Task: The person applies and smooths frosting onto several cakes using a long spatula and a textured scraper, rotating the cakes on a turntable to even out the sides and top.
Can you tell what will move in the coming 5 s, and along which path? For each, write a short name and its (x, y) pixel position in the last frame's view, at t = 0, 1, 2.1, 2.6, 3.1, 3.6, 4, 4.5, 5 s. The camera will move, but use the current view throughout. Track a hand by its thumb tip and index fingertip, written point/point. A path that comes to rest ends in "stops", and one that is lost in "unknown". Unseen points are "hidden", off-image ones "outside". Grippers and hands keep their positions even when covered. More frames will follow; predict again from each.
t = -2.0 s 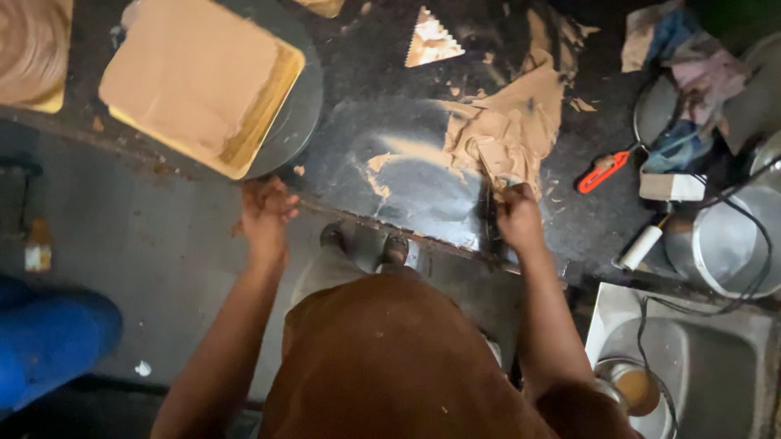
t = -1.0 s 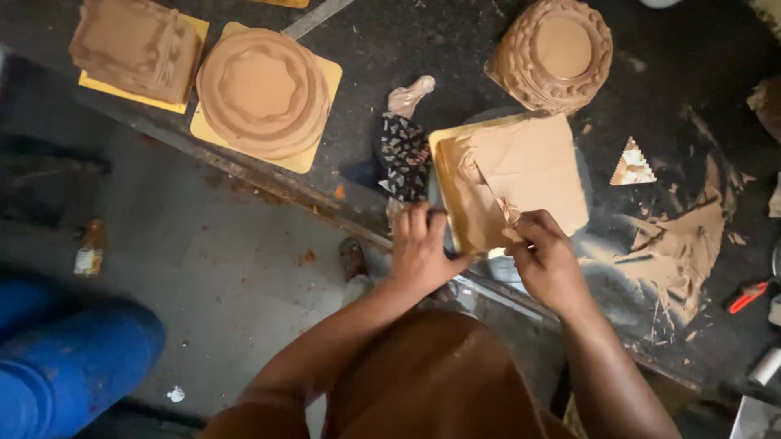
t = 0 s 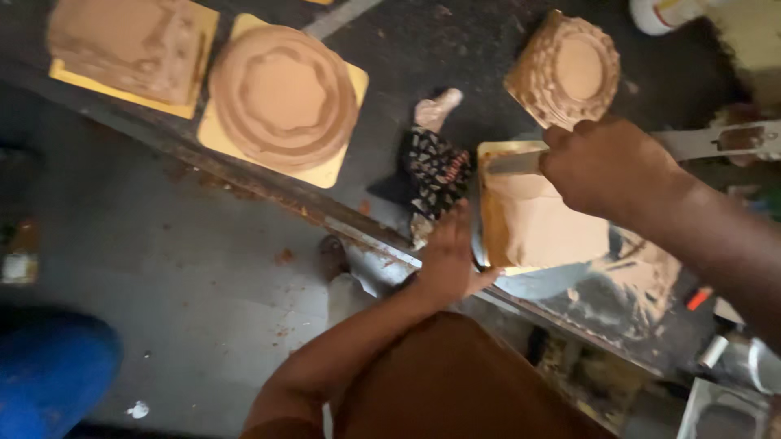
square frosted cake on gold board: (537, 213) (538, 199) (540, 203) (548, 202) (553, 194) (549, 200) (545, 195) (553, 193) (552, 194)
long metal spatula: (635, 149) (628, 191) (642, 195) (644, 136) (645, 115) (633, 132) (634, 199) (638, 224) (635, 226)
left hand: (498, 272)/(462, 205) (491, 274)/(461, 189) (489, 268)/(465, 180) (488, 266)/(464, 179) (489, 268)/(465, 180) (487, 266)/(465, 177) (487, 265)/(467, 174) stops
right hand: (570, 173)/(566, 171) (573, 226)/(562, 221) (586, 217)/(582, 208) (579, 154)/(582, 150) (590, 138)/(589, 130) (582, 160)/(581, 153) (579, 229)/(568, 224) (577, 250)/(569, 247) (586, 254)/(570, 243)

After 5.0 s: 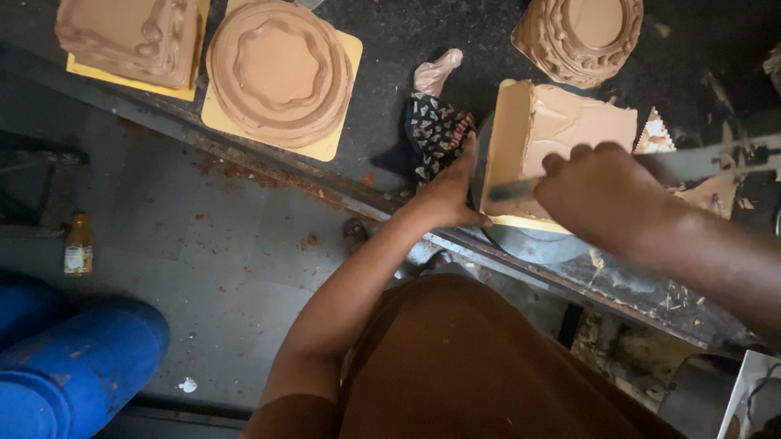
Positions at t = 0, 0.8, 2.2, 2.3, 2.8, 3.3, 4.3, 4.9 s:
square frosted cake on gold board: (556, 151) (553, 163) (541, 157) (553, 163) (560, 161) (552, 167) stops
long metal spatula: (637, 171) (637, 85) (660, 125) (694, 87) (643, 274) (645, 306) (593, 297) (581, 284)
left hand: (487, 227)/(467, 133) (483, 229)/(463, 135) (480, 216)/(465, 118) (479, 212)/(464, 125) (501, 238)/(488, 203) (460, 223)/(454, 186) (461, 231)/(451, 197) (467, 224)/(459, 190)
right hand: (584, 205)/(568, 195) (584, 115)/(571, 113) (577, 143)/(579, 137) (630, 84)/(636, 76) (651, 266)/(641, 249) (632, 319)/(646, 306) (599, 313)/(593, 291) (576, 299)/(575, 298)

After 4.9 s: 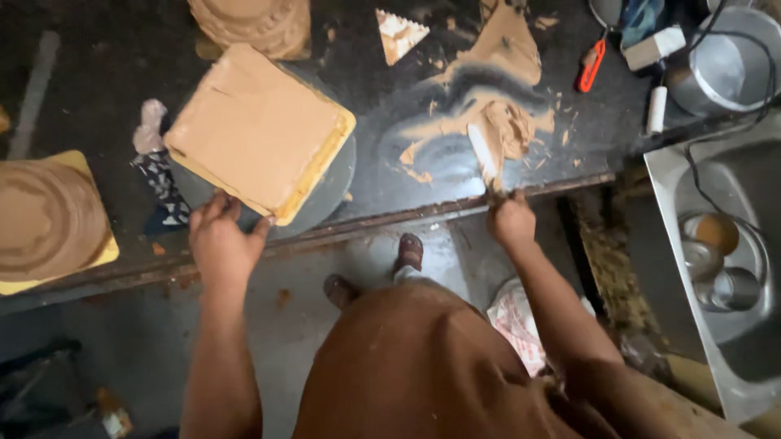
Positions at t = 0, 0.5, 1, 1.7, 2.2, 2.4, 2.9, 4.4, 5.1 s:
square frosted cake on gold board: (259, 134) (279, 132) (279, 132) (279, 132) (278, 137) (277, 145) (282, 152) (253, 151) (256, 147)
round grey turntable: (264, 151) (278, 149) (278, 149) (278, 149) (276, 153) (275, 161) (288, 168) (258, 169) (257, 158)
long metal spatula: (493, 183) (474, 220) (527, 130) (476, 157) (516, 129) (512, 111) (532, 132) (433, 186) (358, 125)
left hand: (269, 221)/(236, 201) (246, 230)/(238, 206) (453, 209)/(453, 216) (428, 224)/(425, 224) (308, 217)/(292, 219) (309, 209)/(295, 211) (337, 232)/(333, 241) (295, 230)/(229, 206) (305, 228)/(253, 189)
right hand: (497, 199)/(500, 198) (481, 228)/(475, 235) (491, 174)/(491, 172) (476, 175)/(473, 149) (496, 148)/(501, 122) (489, 144)/(493, 114) (527, 156)/(531, 123) (447, 203)/(439, 207) (347, 125)/(343, 128)

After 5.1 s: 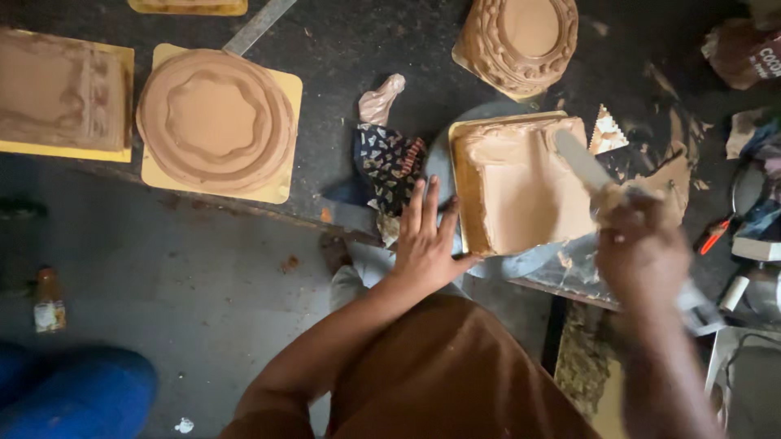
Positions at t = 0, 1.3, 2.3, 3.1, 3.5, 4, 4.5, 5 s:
square frosted cake on gold board: (522, 183) (528, 191) (467, 170) (497, 170) (521, 184) (534, 184) stops
round grey turntable: (510, 189) (522, 197) (456, 182) (488, 181) (511, 194) (525, 194) stops
long metal spatula: (628, 222) (608, 148) (599, 294) (581, 273) (605, 283) (606, 258) (598, 202) (593, 156)
left hand: (478, 258)/(454, 198) (484, 263)/(448, 182) (445, 255)/(402, 177) (465, 255)/(421, 187) (477, 267)/(434, 191) (473, 266)/(441, 186) stops
right hand: (612, 212)/(605, 212) (553, 189)/(551, 179) (604, 310)/(612, 309) (592, 293)/(579, 291) (595, 286)/(592, 282) (551, 282)/(549, 269) (552, 224)/(550, 217) (545, 175)/(528, 167)

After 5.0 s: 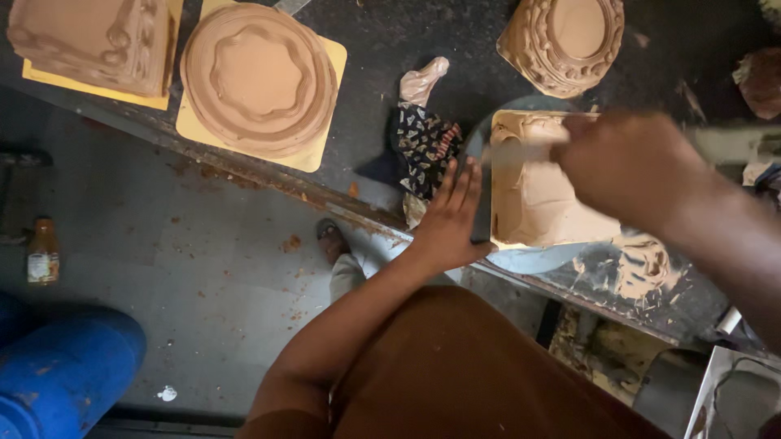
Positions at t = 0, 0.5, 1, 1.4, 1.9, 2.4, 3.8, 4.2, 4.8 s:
long metal spatula: (635, 149) (629, 112) (642, 200) (636, 231) (642, 223) (650, 135) (611, 199) (614, 211) (634, 213)
left hand: (492, 249)/(472, 168) (493, 249)/(469, 165) (490, 248)/(474, 164) (487, 249)/(475, 162) (484, 250)/(477, 161) (486, 251)/(479, 161) (458, 220)/(466, 210) (457, 211)/(465, 202) (455, 179)/(458, 174)
right hand: (586, 162)/(566, 155) (587, 153)/(587, 149) (581, 230)/(575, 219) (587, 250)/(582, 244) (589, 239)/(589, 230) (597, 156)/(599, 151) (568, 216)/(562, 203) (568, 236)/(561, 226) (588, 243)/(576, 239)

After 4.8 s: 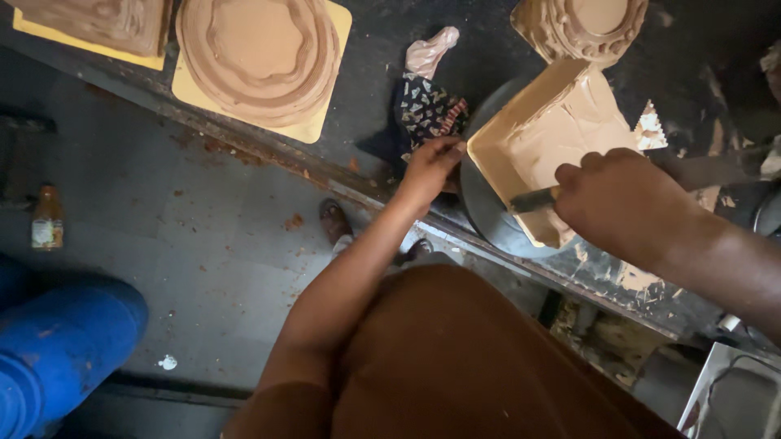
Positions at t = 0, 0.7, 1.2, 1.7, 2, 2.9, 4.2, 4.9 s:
square frosted cake on gold board: (552, 149) (545, 156) (546, 151) (551, 160) (552, 156) (564, 160) stops
long metal spatula: (647, 180) (656, 102) (645, 145) (669, 98) (663, 139) (660, 188) (668, 143) (672, 79)
left hand: (460, 149)/(464, 145) (452, 168)/(464, 175) (451, 160)/(465, 170) (487, 229)/(466, 172) (487, 222)/(459, 162) (488, 222)/(437, 148) (483, 219)/(447, 145) (483, 216)/(444, 141)
right hand: (596, 212)/(583, 208) (584, 137)/(589, 133) (600, 171)/(579, 155) (588, 124)/(591, 122) (591, 171)/(588, 167) (592, 215)/(591, 210) (600, 155)/(604, 150) (611, 110)/(611, 100)

